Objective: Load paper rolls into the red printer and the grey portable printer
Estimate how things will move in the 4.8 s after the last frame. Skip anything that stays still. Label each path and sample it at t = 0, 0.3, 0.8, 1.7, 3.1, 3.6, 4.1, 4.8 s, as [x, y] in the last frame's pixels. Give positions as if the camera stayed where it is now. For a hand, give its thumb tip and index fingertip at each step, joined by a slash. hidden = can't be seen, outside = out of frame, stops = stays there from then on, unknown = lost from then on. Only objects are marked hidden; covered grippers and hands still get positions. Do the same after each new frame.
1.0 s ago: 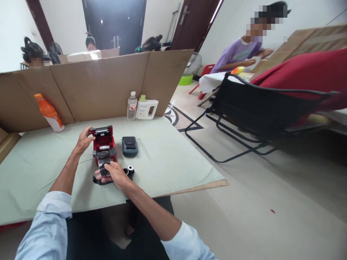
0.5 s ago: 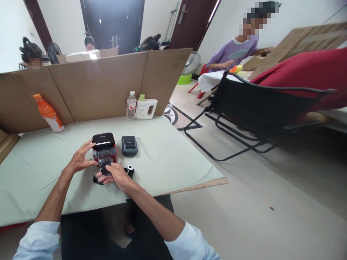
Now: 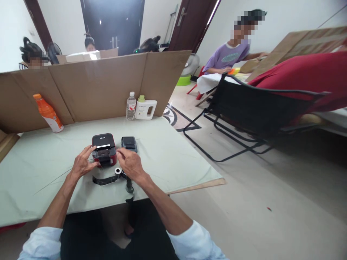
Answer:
red and black printer: [104, 149] [104, 149] [104, 149] [67, 156] stops
grey portable printer: [128, 144] [128, 144] [128, 144] [128, 144] [129, 145] [108, 150] [106, 152] [106, 152]
left hand: [97, 161]/[96, 146] [97, 161]/[97, 147] [99, 162]/[98, 147] [64, 169]/[59, 153] [125, 155]/[125, 147] [105, 162]/[104, 153] [94, 156]/[87, 145] [98, 159]/[95, 148]
right hand: [115, 154]/[113, 154] [110, 157]/[108, 146] [111, 161]/[110, 145] unknown

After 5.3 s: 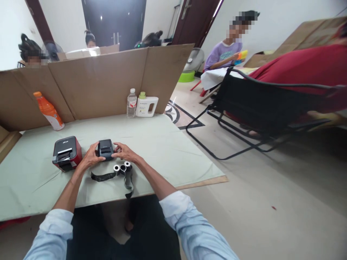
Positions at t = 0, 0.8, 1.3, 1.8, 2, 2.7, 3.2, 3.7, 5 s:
left hand: [104, 158]/[100, 142] [103, 147]/[102, 141] [101, 156]/[100, 145] [97, 149]/[101, 147] [97, 149]/[100, 149] stops

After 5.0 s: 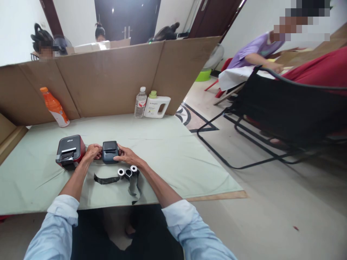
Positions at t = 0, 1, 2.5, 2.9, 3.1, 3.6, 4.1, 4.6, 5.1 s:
white paper roll with grey tail: hidden hidden [109, 143] [109, 139] [118, 139] [147, 169] [141, 169] [141, 171] [141, 172]
left hand: [102, 150]/[102, 149] [104, 143]/[103, 142] [107, 146]/[109, 143] [106, 141]/[107, 142] [114, 140]/[115, 142] [144, 166]/[147, 170] [137, 167]/[144, 167] [116, 180]/[118, 172] [122, 174]/[132, 166]
right hand: [113, 159]/[112, 147] [114, 156]/[114, 143] [110, 142]/[108, 142] [109, 137]/[106, 138] [121, 137]/[118, 139] [154, 177]/[152, 178] [145, 186]/[143, 186] [146, 189]/[147, 186] [148, 183]/[148, 180]

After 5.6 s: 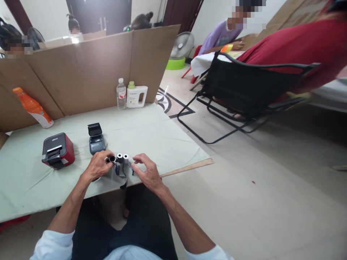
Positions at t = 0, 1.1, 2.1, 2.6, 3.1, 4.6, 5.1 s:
thin black paper roll: [112, 159] [109, 156] [96, 142] [96, 143] [96, 143] hidden hidden
left hand: [110, 163]/[115, 158] [103, 156]/[108, 151] [90, 142]/[95, 138] [90, 143]/[96, 138] [95, 142]/[97, 141] [97, 157]/[96, 144] [97, 151]/[96, 142]
right hand: [133, 163]/[132, 161] [111, 154]/[112, 149] [100, 151]/[96, 148] [102, 148]/[98, 148] [99, 150]/[98, 150] [103, 152]/[98, 140] [102, 147]/[99, 139]

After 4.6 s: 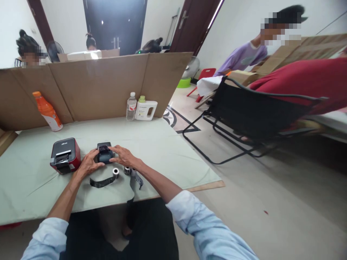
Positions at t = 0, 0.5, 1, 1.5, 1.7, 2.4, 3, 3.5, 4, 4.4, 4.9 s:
thin black paper roll: hidden hidden hidden hidden [105, 144] [104, 134] [105, 141] [104, 146] [108, 146] [108, 147] [103, 147]
left hand: [104, 164]/[104, 151] [104, 158]/[104, 149] [103, 152]/[105, 150] [107, 156]/[109, 150] [103, 152]/[106, 151] [102, 130]/[96, 129] [105, 143]/[104, 137] [101, 147]/[101, 144] [108, 150]/[106, 143] [105, 149]/[107, 144] [101, 146]/[104, 142]
right hand: [110, 160]/[107, 147] [110, 154]/[107, 147] [109, 150]/[106, 143] [107, 136]/[106, 138] [106, 134]/[107, 138] [109, 134]/[106, 140] [106, 146]/[105, 143] [106, 154]/[104, 151] [108, 144]/[107, 147] [107, 147]/[106, 146] [106, 156]/[104, 153]

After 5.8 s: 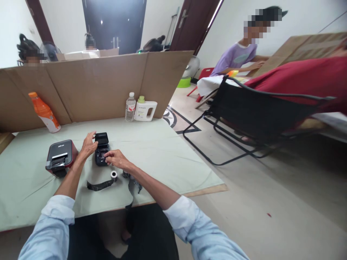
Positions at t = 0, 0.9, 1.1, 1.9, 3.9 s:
grey portable printer: [102, 150] [102, 155] [102, 155] [103, 155] [133, 151]
left hand: [95, 142]/[97, 132] [102, 165]/[100, 149] stops
right hand: [106, 161]/[104, 158] [110, 155]/[105, 151] [114, 155]/[105, 148] [114, 157]/[107, 149] [88, 159]/[85, 151]

